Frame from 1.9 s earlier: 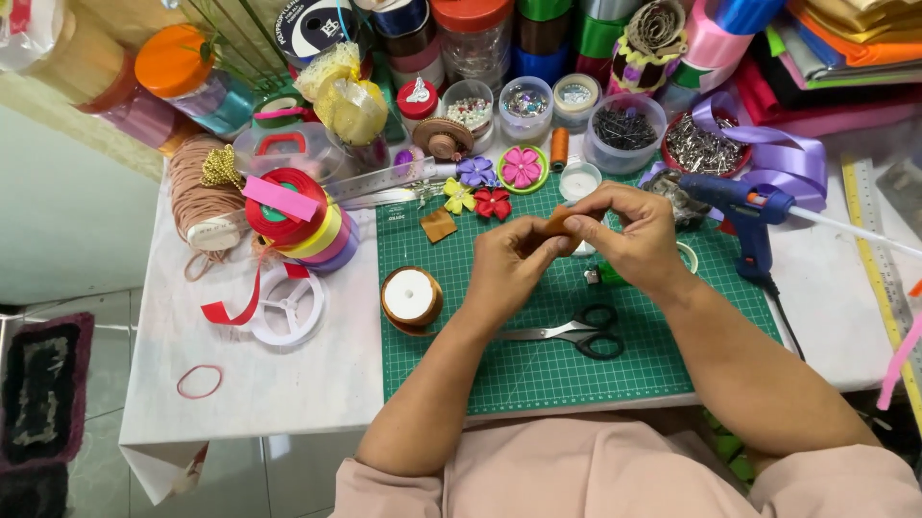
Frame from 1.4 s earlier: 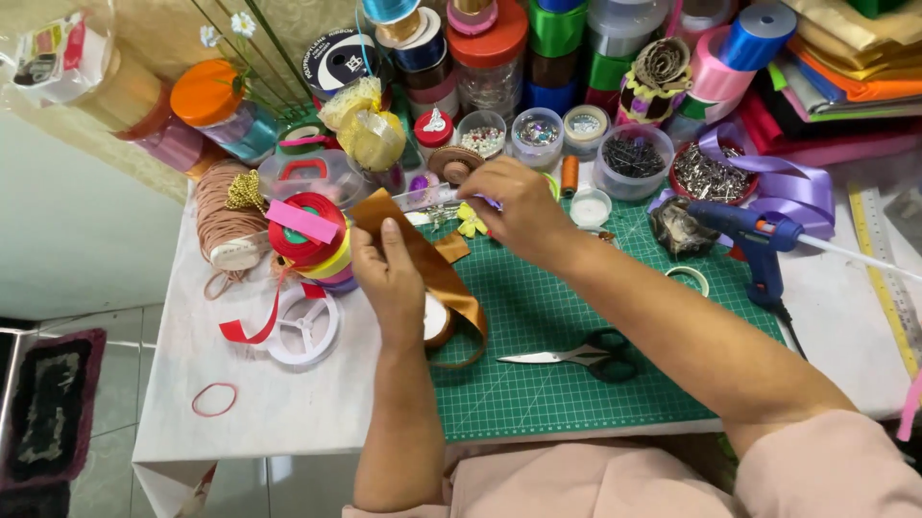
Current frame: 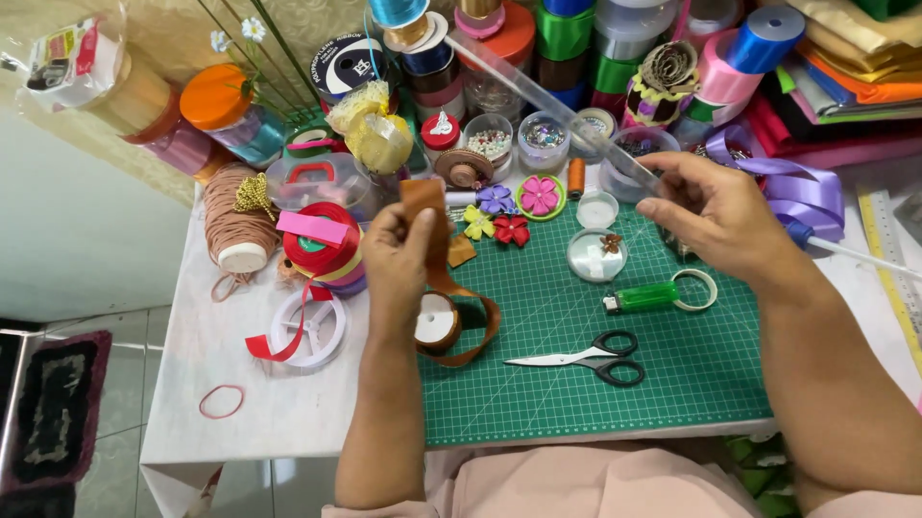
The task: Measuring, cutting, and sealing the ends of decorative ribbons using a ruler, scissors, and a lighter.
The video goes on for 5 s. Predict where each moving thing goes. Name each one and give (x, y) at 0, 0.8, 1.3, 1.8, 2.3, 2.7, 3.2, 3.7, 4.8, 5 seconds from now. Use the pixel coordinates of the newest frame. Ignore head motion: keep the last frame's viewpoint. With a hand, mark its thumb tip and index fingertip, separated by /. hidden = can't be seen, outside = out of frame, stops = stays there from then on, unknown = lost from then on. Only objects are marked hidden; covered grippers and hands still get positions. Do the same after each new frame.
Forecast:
golden-brown satin ribbon on its spool: (436, 259) (503, 252) (533, 265) (534, 276) (536, 246) (560, 230) (547, 254) (547, 257) (542, 262) (542, 262)
clear plastic ruler: (559, 112) (488, 200) (784, 180) (633, 324) (566, 298) (583, 266) (566, 278) (567, 287) (571, 311) (570, 311)
left hand: (430, 213)/(432, 207) (469, 212)/(449, 185) (517, 220)/(518, 198) (505, 216)/(510, 194) (523, 196)/(515, 175) (517, 197)/(496, 179) (515, 240)/(498, 216) (510, 240)/(497, 216) (500, 234)/(488, 211) (499, 232)/(487, 209)
right hand: (643, 207)/(636, 164) (573, 274)/(575, 239) (675, 229)/(651, 219) (564, 261)/(560, 264) (578, 230)/(550, 198) (559, 251)/(555, 235) (560, 279)/(560, 276) (561, 290)/(556, 284) (554, 296)/(548, 279) (553, 297)/(547, 279)

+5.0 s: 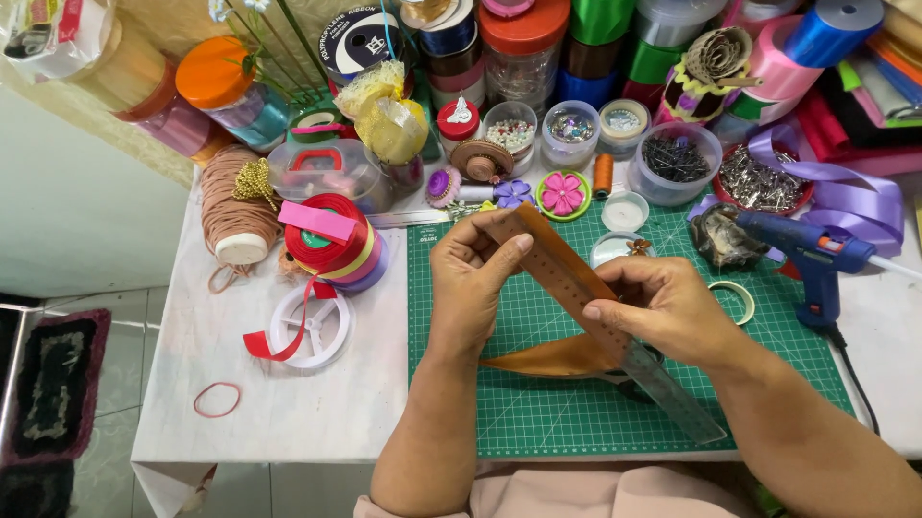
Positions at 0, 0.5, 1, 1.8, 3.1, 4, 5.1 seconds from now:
golden-brown satin ribbon on its spool: (573, 270) (571, 270) (572, 272) (561, 282) (574, 284) (589, 293) (594, 305)
clear plastic ruler: (605, 328) (601, 327) (600, 332) (568, 325) (554, 347) (561, 354) (560, 364)
black-handled scissors: (612, 378) (612, 378) (612, 378) (612, 375) (727, 314) (713, 305) (716, 311)
left hand: (526, 235)/(513, 207) (527, 231)/(515, 207) (525, 233)/(515, 207) (502, 219)/(498, 195) (558, 236)/(559, 214) (574, 247)/(578, 227) (585, 262)/(590, 244)
right hand: (582, 308)/(576, 287) (579, 308)/(576, 291) (577, 314)/(575, 294) (647, 396)/(631, 349) (752, 372)/(744, 334) (747, 330)/(735, 330) (761, 331)/(751, 329)

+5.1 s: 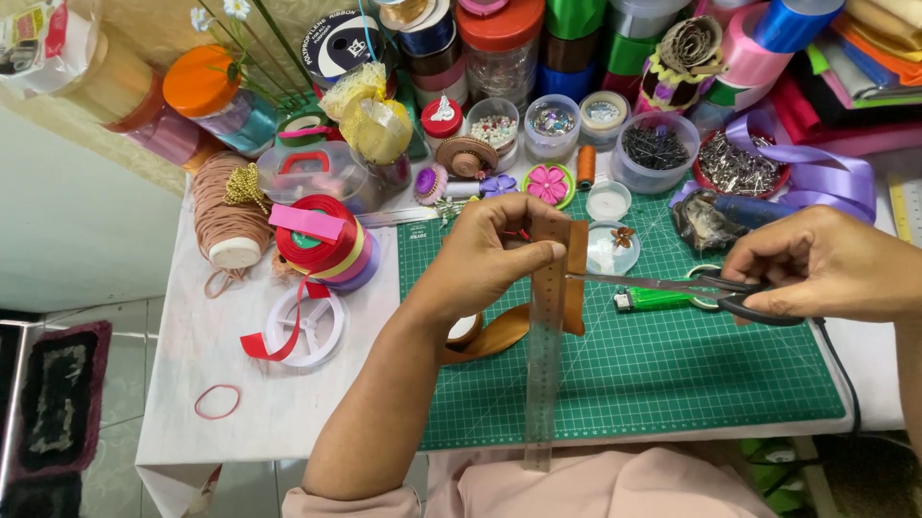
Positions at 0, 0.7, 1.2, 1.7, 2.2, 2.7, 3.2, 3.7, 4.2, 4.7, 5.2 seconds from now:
golden-brown satin ribbon on its spool: (575, 288) (575, 290) (574, 294) (576, 293) (563, 283) (549, 261) (524, 250) (423, 253) (527, 236) (544, 253) (542, 251)
clear plastic ruler: (545, 345) (543, 348) (542, 352) (543, 351) (535, 347) (557, 327) (558, 299) (542, 279) (456, 254) stops
black-handled scissors: (696, 289) (698, 288) (699, 288) (699, 285) (708, 291) (621, 327) stops
left hand: (564, 246)/(569, 229) (565, 249)/(570, 230) (567, 253)/(571, 234) (565, 254)/(572, 234) (547, 245)/(550, 229) (524, 213)/(519, 193) (464, 196)/(461, 196) (267, 231)/(263, 228) (523, 232)/(510, 222) (537, 234)/(515, 216) (542, 257)/(522, 215)
right hand: (741, 308)/(731, 307) (743, 307)/(738, 312) (746, 305)/(740, 310) (750, 303)/(743, 301) (755, 305)/(746, 312) (654, 330)/(674, 341) (589, 334)/(573, 341) (577, 321)/(567, 276) (557, 212)/(529, 208) (574, 216)/(570, 231) (557, 240)/(559, 241)

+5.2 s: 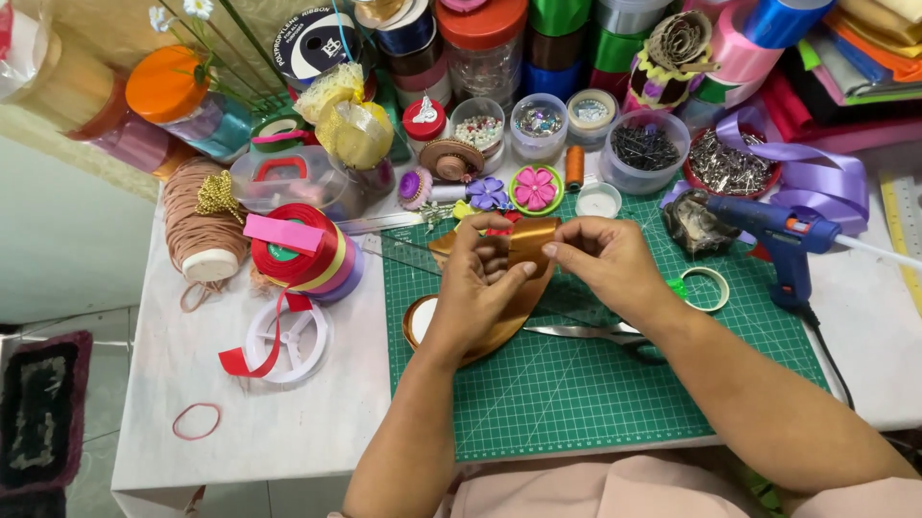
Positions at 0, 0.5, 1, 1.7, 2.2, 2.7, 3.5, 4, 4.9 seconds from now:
golden-brown satin ribbon on its spool: (529, 259) (523, 287) (534, 279) (538, 289) (545, 290) (545, 289) (545, 287) (544, 285) (541, 277)
black-handled scissors: (608, 334) (613, 335) (649, 367) (611, 399) (597, 387) (595, 386) (596, 387) (597, 386) (629, 399)
left hand: (529, 266)/(508, 222) (551, 286)/(554, 262) (528, 318)/(542, 291) (527, 326)/(545, 305) (530, 335)/(550, 313) (529, 335)/(551, 314) (527, 334)/(549, 315) (527, 334)/(549, 313) (523, 329)/(541, 300)
right hand: (544, 247)/(546, 248) (664, 355)/(655, 320) (702, 398)/(704, 374) (632, 441)/(628, 442) (618, 428)/(616, 426) (610, 426)/(612, 424) (608, 420)/(618, 427) (609, 411)/(616, 425) (642, 439)/(647, 430)

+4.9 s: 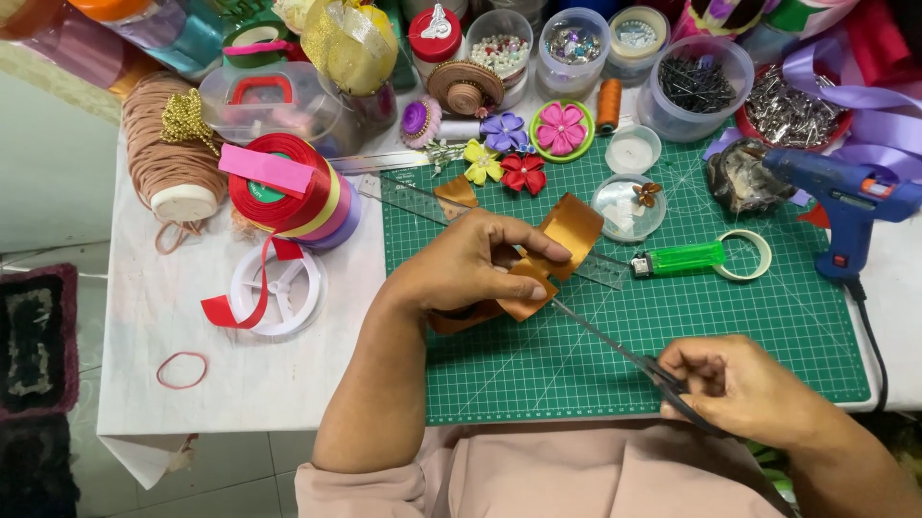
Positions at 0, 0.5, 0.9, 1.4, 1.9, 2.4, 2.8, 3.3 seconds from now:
golden-brown satin ribbon on its spool: (571, 233) (574, 220) (513, 267) (516, 267) (546, 222) (534, 279) stops
black-handled scissors: (645, 366) (623, 329) stops
short piece of golden-brown ribbon: (527, 292) (549, 273) (542, 224) (603, 204) (581, 207) (585, 213) stops
left hand: (546, 293)/(567, 259) (564, 274)/(579, 233) (566, 218)/(549, 167) (556, 203)/(562, 182) (571, 238)/(569, 146) (562, 238)/(573, 151) (569, 230)/(545, 156) (569, 234)/(547, 156)
right hand: (656, 408)/(662, 399) (652, 309)/(674, 314) (558, 250)/(564, 244) (608, 217)/(612, 218) (595, 216)/(605, 211) (588, 226)/(599, 226) (583, 229)/(596, 233) (585, 231)/(597, 235)

